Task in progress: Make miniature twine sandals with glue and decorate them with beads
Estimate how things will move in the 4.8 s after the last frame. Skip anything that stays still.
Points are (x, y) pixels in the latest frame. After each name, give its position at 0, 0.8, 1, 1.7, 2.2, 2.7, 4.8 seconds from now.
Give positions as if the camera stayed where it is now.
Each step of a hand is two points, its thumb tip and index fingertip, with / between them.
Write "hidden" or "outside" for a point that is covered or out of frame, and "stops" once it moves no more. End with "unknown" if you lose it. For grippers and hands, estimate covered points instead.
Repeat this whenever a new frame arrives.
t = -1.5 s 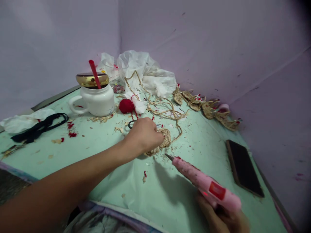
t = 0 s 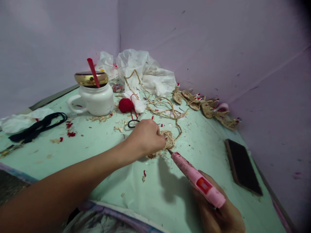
pink hot glue gun: (197, 181) (196, 179) (201, 176) (209, 139) stops
miniature twine sandal: (165, 141) (166, 141) (166, 137) (178, 157) (177, 160) (178, 160) (193, 163)
left hand: (157, 139)/(157, 145) (158, 140)/(158, 146) (158, 135)/(158, 142) (173, 156)/(168, 159) (167, 160)/(164, 163) (167, 162)/(165, 165) (202, 162)/(189, 163)
right hand: (197, 193)/(197, 177) (197, 192)/(199, 175) (199, 190)/(201, 176) (202, 160)/(198, 144) (184, 168)/(178, 150) (183, 170)/(176, 149) (228, 150)/(210, 144)

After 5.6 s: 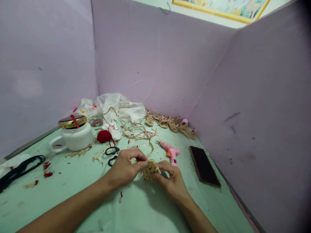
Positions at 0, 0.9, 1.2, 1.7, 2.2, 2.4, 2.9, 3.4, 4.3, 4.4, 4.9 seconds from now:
miniature twine sandal: (151, 170) (150, 174) (147, 177) (155, 165) (151, 155) (153, 159) (153, 162) (153, 163) (156, 161) stops
left hand: (147, 163)/(146, 165) (146, 159)/(146, 161) (147, 164)/(145, 168) (146, 154)/(143, 170) (148, 158)/(147, 159) (151, 162)/(147, 163) (150, 161)/(151, 160) (146, 168)/(145, 163) (148, 168)/(144, 165) (149, 169)/(144, 166) (149, 168)/(144, 162)
right hand: (152, 174)/(151, 172) (151, 175)/(152, 175) (149, 178)/(149, 179) (161, 167)/(156, 164) (161, 162)/(160, 158) (162, 161)/(158, 159) (162, 164)/(159, 163) (158, 167)/(157, 164) (165, 161)/(162, 162) (165, 161)/(161, 160) (161, 162)/(159, 151)

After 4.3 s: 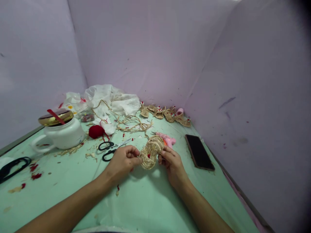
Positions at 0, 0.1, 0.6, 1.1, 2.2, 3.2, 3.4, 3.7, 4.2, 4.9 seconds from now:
miniature twine sandal: (151, 152) (151, 153) (151, 152) (147, 143) (143, 168) (158, 158) (159, 156) (157, 155) (152, 156) (154, 155)
black-handled scissors: (112, 148) (112, 148) (112, 148) (112, 148) (112, 148) (116, 133) (124, 145) (141, 160) stops
left hand: (143, 161)/(139, 157) (145, 161)/(140, 158) (145, 160)/(139, 155) (134, 154)/(138, 146) (139, 144)/(139, 150) (119, 140)/(114, 134) (131, 147)/(128, 141) (137, 167)/(139, 157) stops
right hand: (160, 152)/(158, 153) (160, 152)/(157, 151) (156, 153)/(155, 142) (159, 153)/(162, 145) (147, 166)/(146, 154) (158, 154)/(158, 146) (159, 151)/(159, 144) (159, 151)/(159, 143) (151, 158)/(153, 147) (156, 155)/(159, 146)

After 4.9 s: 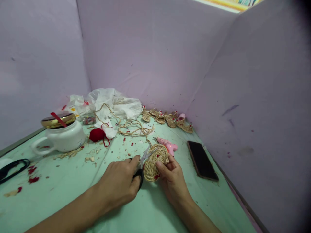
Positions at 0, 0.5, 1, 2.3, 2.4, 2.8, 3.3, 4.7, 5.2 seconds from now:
miniature twine sandal: (155, 162) (153, 162) (152, 162) (160, 170) (160, 171) (158, 172) (159, 173) hidden (152, 154)
black-handled scissors: (140, 165) (140, 165) (140, 164) (136, 165) (135, 166) (135, 169) hidden hidden (134, 156)
left hand: (136, 175)/(141, 163) (136, 174)/(139, 161) (137, 174)/(139, 159) (123, 173)/(141, 157) (122, 174)/(140, 158) (121, 179)/(140, 164) unknown
right hand: (157, 162)/(160, 152) (154, 163)/(157, 153) (151, 164)/(153, 154) (159, 163)/(157, 155) (159, 164)/(156, 155) (157, 165)/(154, 157) (158, 166)/(154, 158) (158, 162)/(157, 155) (156, 160)/(157, 145)

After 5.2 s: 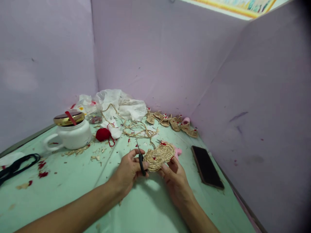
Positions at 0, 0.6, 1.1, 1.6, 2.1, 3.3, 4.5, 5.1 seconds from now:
miniature twine sandal: (158, 157) (168, 162) (170, 163) (169, 164) (169, 165) (170, 164) (167, 164) (166, 165)
black-handled scissors: (140, 157) (147, 163) (149, 167) (147, 168) (146, 167) stops
left hand: (151, 165)/(143, 154) (154, 168)/(150, 163) (143, 177)/(149, 165) (138, 179)/(146, 173) (136, 178)/(147, 167) (137, 177)/(146, 159) (138, 175)/(144, 172) (137, 173)/(143, 167)
right hand: (163, 164)/(163, 148) (168, 160)/(171, 149) (169, 162)/(175, 149) (167, 164)/(173, 152) (167, 166)/(172, 150) (168, 164)/(173, 151) (166, 164)/(172, 150) (164, 166)/(171, 152)

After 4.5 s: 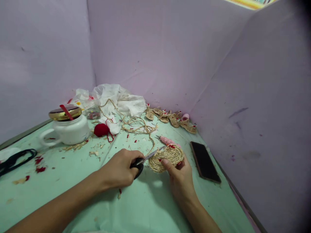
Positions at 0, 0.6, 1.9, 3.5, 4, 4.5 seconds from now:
miniature twine sandal: (166, 159) (165, 160) (149, 153) (152, 178) (145, 172) (147, 176)
black-handled scissors: (143, 161) (143, 162) (113, 144) stops
left hand: (136, 170)/(142, 167) (136, 167)/(141, 162) (144, 150)/(140, 152) (124, 147)/(128, 148) (132, 171)/(138, 173) (135, 182)/(138, 186)
right hand: (165, 159)/(170, 145) (163, 160)/(169, 147) (166, 156)/(161, 148) (160, 165)/(157, 162) (158, 171)/(159, 168) (154, 188)/(150, 187)

